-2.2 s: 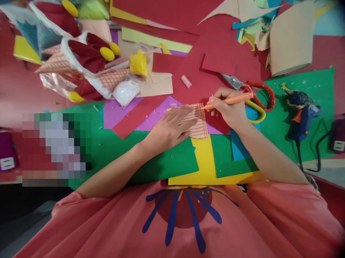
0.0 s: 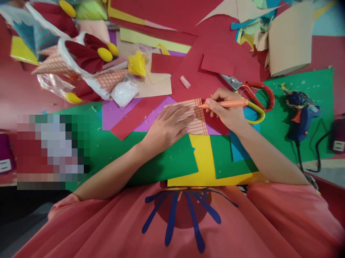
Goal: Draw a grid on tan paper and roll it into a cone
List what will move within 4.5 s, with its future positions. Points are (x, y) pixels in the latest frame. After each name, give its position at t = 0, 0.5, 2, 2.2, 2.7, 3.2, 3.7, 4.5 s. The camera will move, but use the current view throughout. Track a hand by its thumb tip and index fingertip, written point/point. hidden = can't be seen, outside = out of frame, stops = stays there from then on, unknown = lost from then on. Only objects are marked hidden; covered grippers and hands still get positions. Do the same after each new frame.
tan paper with orange grid lines: (191, 115) (191, 115) (187, 110) (187, 110) (187, 110) (186, 108) (186, 108) (184, 106)

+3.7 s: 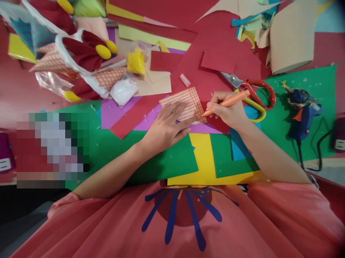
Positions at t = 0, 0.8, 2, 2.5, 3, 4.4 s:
tan paper with orange grid lines: (186, 106) (184, 104) (184, 104) (195, 120) stops
orange marker pen: (225, 104) (226, 104) (225, 106) (232, 100) (222, 102) (224, 104)
right hand: (202, 104)/(213, 112) (202, 101)/(214, 112) (204, 106)/(215, 113) (208, 94)/(215, 106) (201, 99)/(209, 108) (199, 103)/(212, 112)

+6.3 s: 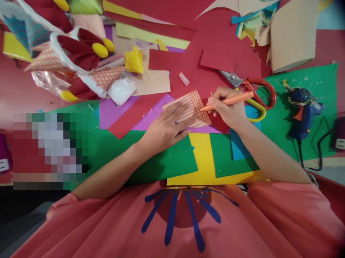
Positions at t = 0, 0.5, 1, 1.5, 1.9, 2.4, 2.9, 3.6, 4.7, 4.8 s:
tan paper with orange grid lines: (190, 110) (190, 110) (190, 109) (189, 109) (188, 107) (188, 107) (188, 107) (196, 121) stops
left hand: (188, 130)/(196, 119) (189, 131)/(196, 120) (189, 131)/(196, 121) (189, 131)/(196, 120) (188, 131)/(196, 121) (188, 131)/(197, 120) (189, 131)/(196, 121) (189, 134)/(199, 126) stops
right hand: (204, 97)/(213, 108) (201, 101)/(211, 110) (203, 100)/(213, 110) (202, 101)/(217, 110) (202, 102)/(213, 111) (202, 105)/(216, 112) (202, 108)/(215, 115) (206, 96)/(205, 104) (202, 101)/(203, 107) (201, 103)/(203, 111)

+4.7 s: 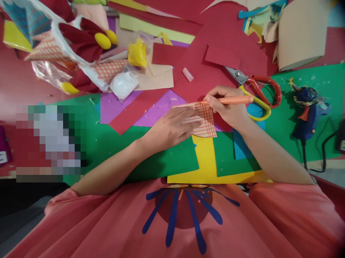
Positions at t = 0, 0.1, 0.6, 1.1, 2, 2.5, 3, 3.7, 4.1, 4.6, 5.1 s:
tan paper with orange grid lines: (199, 118) (198, 118) (197, 112) (197, 112) (195, 108) (194, 106) (192, 103) stops
left hand: (193, 131)/(201, 123) (194, 131)/(201, 123) (192, 128)/(198, 118) (192, 129)/(199, 119) (192, 132)/(200, 119) (191, 130)/(200, 115) (191, 128)/(200, 115) (192, 130)/(198, 120) stops
right hand: (206, 97)/(207, 104) (205, 100)/(206, 108) (206, 94)/(211, 98) (203, 98)/(212, 107) (203, 98)/(218, 108) (203, 99)/(212, 107) (205, 99)/(216, 109) (206, 100)/(218, 110) (206, 105)/(217, 114) stops

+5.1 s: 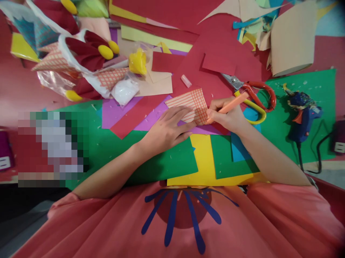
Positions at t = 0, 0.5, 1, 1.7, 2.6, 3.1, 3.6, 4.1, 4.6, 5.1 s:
tan paper with orange grid lines: (191, 108) (198, 121) (198, 121) (199, 120) (198, 114) stops
right hand: (204, 111)/(215, 119) (207, 99)/(212, 111) (201, 103)/(203, 109) (201, 104)/(206, 111) (203, 102)/(208, 108) (203, 105)/(211, 112) (202, 106)/(209, 113) (201, 103)/(207, 109) (203, 104)/(211, 112) (203, 109)/(212, 115)

